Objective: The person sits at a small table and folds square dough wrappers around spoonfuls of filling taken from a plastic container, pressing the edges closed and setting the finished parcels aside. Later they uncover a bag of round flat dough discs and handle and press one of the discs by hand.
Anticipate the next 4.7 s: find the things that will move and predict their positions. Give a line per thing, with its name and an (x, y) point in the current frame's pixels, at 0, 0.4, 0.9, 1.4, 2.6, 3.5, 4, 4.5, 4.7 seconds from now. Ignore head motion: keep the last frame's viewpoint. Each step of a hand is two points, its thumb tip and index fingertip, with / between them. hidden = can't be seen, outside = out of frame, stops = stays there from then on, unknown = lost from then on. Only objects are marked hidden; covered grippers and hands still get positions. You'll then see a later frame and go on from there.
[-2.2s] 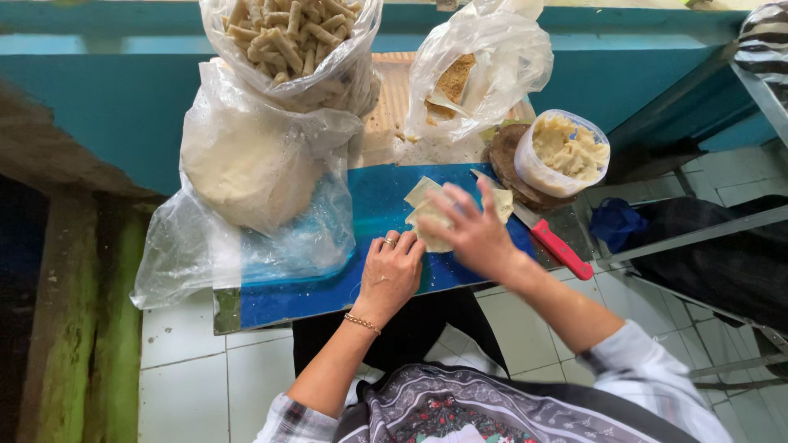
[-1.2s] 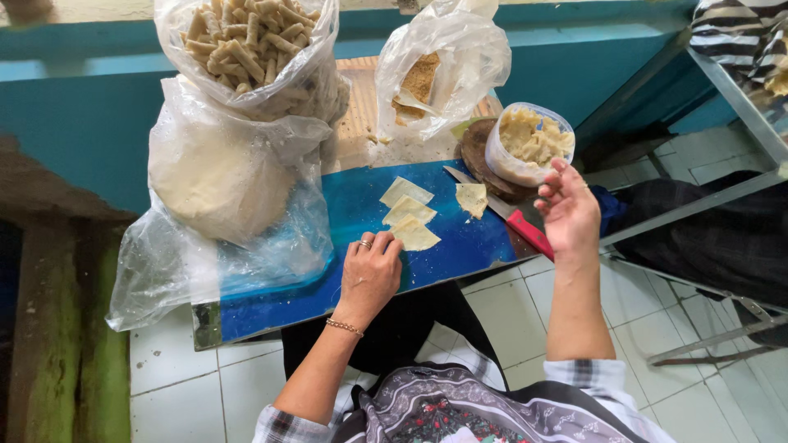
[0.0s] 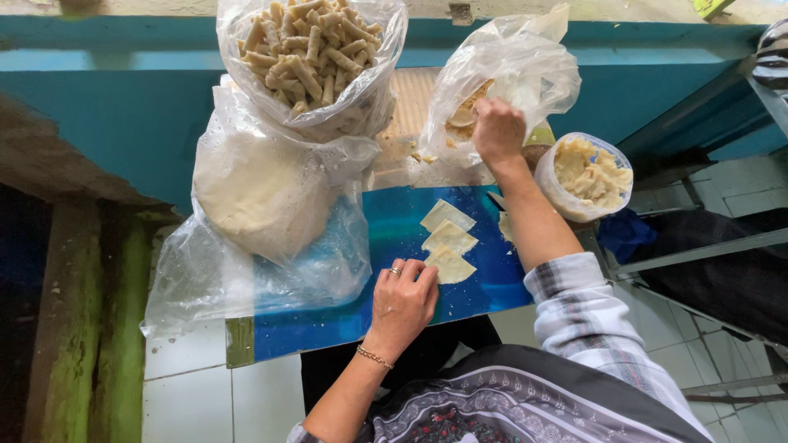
small white plastic spoon: (465, 117) (459, 123) (453, 127) (478, 121) (458, 251) (471, 103) (463, 121) stops
thin dough wrapper: (451, 267) (451, 267) (451, 267) (451, 267) (449, 265) (443, 265) (439, 264) (435, 262) (434, 257)
left hand: (433, 279)/(431, 276) (427, 272)/(426, 268) (419, 267)/(418, 261) (416, 263)/(414, 262) (422, 270)/(430, 257) (417, 267)/(413, 263) (419, 270)/(414, 268) (427, 282)/(425, 265) (420, 277)/(425, 268)
right hand: (475, 110)/(471, 112) (469, 114)/(466, 115) (460, 112)/(458, 113) (488, 118)/(486, 119) (475, 251)/(471, 241) (476, 110)/(482, 99) (461, 266)/(467, 261) (444, 276)/(449, 260) (440, 283)/(439, 264)

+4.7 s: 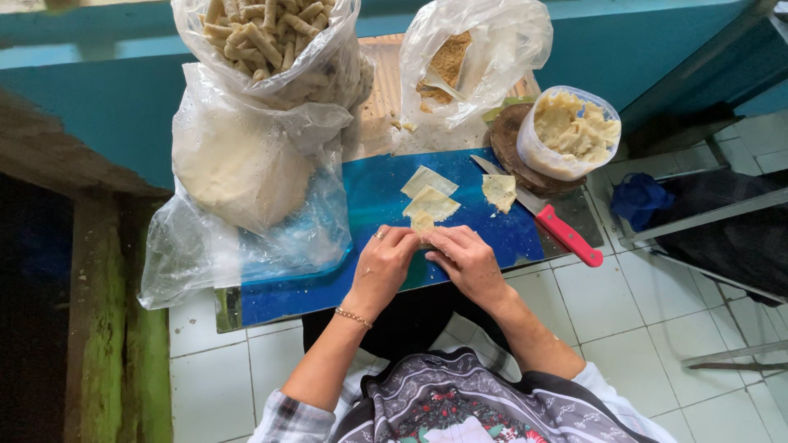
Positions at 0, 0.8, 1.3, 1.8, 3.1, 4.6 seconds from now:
small white plastic spoon: (441, 85) (441, 85) (441, 85) (441, 85) hidden (457, 68)
thin dough wrapper: (422, 228) (429, 249) (428, 246) (426, 244) (372, 43) hidden
left hand: (411, 249)/(415, 239) (421, 257)/(416, 252) (420, 251)/(416, 254) (421, 249)/(418, 249) (423, 233)/(419, 228) (412, 222)/(411, 216)
right hand: (430, 254)/(428, 234) (433, 268)/(433, 258) (430, 258)/(436, 251) (431, 255)/(433, 246) (386, 60)/(380, 41) (472, 67)/(471, 73)

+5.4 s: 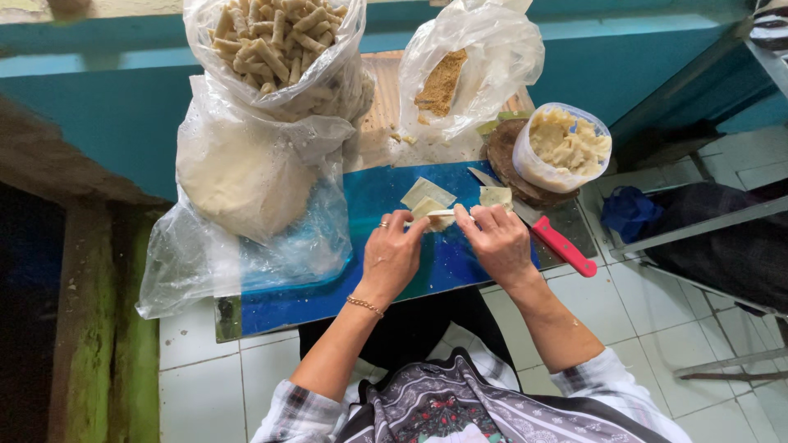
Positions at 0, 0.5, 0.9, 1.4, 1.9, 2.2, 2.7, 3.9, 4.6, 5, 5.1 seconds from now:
small white plastic spoon: (442, 213) (443, 73) (430, 103) stops
thin dough wrapper: (433, 215) (432, 217) (433, 216) (430, 214) (427, 211) (428, 220) (432, 250) (432, 246) (433, 168) hidden hidden
left hand: (417, 236)/(424, 221) (411, 227)/(402, 221) (414, 220)/(408, 218) (416, 217)/(409, 216) (415, 227)/(418, 224) (419, 229)/(417, 229) (427, 254)/(422, 253) (429, 243)/(425, 243) (417, 197)/(408, 188) (424, 194)/(417, 192) (429, 192)/(421, 189)
right hand: (471, 223)/(458, 207) (448, 95)/(454, 66) (457, 215)/(465, 211) (443, 212)/(451, 207) (431, 232)/(432, 219) (438, 233)/(435, 229) (438, 259)/(439, 252) (441, 256)/(440, 247) (438, 169)/(444, 172) (430, 80)/(443, 83) (436, 103)/(448, 98)

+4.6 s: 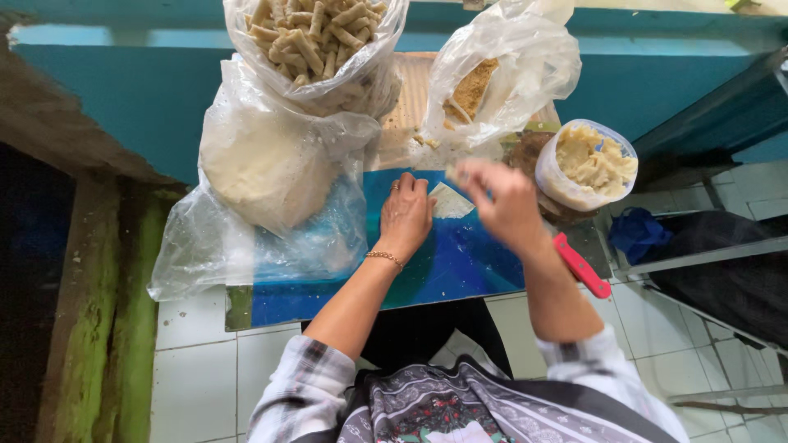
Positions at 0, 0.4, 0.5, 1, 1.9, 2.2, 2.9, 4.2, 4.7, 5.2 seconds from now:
small white plastic spoon: (458, 111) (458, 111) (459, 111) (478, 86) (470, 109) (450, 111) (444, 232) (467, 90) stops
thin dough wrapper: (449, 203) (451, 202) (451, 197) (480, 213) (446, 246) (432, 244) (435, 246) (432, 246) stops
left hand: (433, 201)/(424, 192) (439, 199)/(433, 196) (445, 197)/(438, 194) (466, 217)/(463, 207) (443, 262)/(439, 248) (452, 274)/(454, 258) (407, 247)/(412, 233) (411, 256)/(405, 255) (421, 261)/(418, 249) (424, 264)/(422, 253)
right hand: (460, 176)/(465, 180) (458, 86)/(471, 90) (460, 108)/(472, 105) (468, 95)/(478, 87) (481, 97)/(480, 99) (464, 101)/(464, 103) (462, 224)/(460, 219) (455, 210)/(462, 205) (445, 252)/(452, 236) (440, 255)/(445, 240)

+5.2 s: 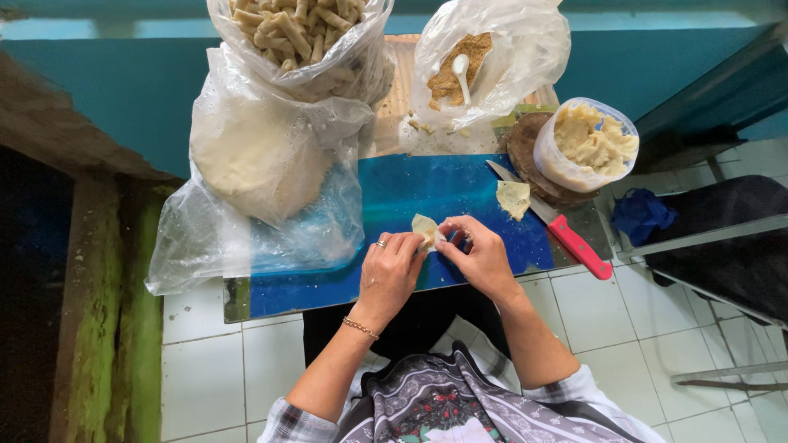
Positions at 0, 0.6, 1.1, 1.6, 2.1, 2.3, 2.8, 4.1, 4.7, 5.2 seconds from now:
ragged dough wrapper: (513, 198) (513, 198) (513, 198) (513, 198) (513, 198) (513, 198) (513, 198) (506, 191) (441, 221) (440, 226)
left hand: (423, 253)/(420, 242) (413, 244)/(413, 241) (406, 252)/(411, 245) (414, 241)/(410, 237) (416, 258)/(416, 253) (418, 251)/(413, 251) (417, 251)/(416, 247) (375, 141)/(364, 150) (417, 220)/(425, 206) (424, 229)/(435, 213)
right hand: (439, 244)/(443, 228) (428, 254)/(430, 229) (427, 259)/(429, 239) (424, 244)/(428, 237) (424, 247)/(429, 244) (426, 248)/(432, 241) (426, 247)/(429, 239) (495, 203)/(509, 198) (454, 214)/(448, 204) (451, 227)/(454, 220)

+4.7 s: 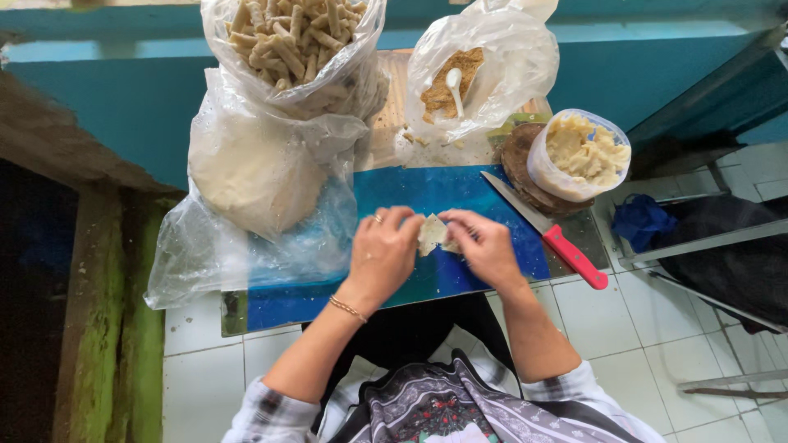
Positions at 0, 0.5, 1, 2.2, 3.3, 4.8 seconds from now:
ragged dough wrapper: (436, 234) (436, 237) (437, 234) (431, 260) (423, 252) (422, 253)
left hand: (413, 231)/(420, 218) (420, 240)/(432, 224) (420, 224)/(418, 216) (433, 279)/(430, 268) (421, 276)/(427, 259) (421, 279)/(424, 263)
right hand: (450, 225)/(444, 215) (448, 237)/(450, 230) (461, 241)/(466, 235) (581, 192)/(594, 171) (467, 256)/(442, 234) (473, 252)/(442, 243)

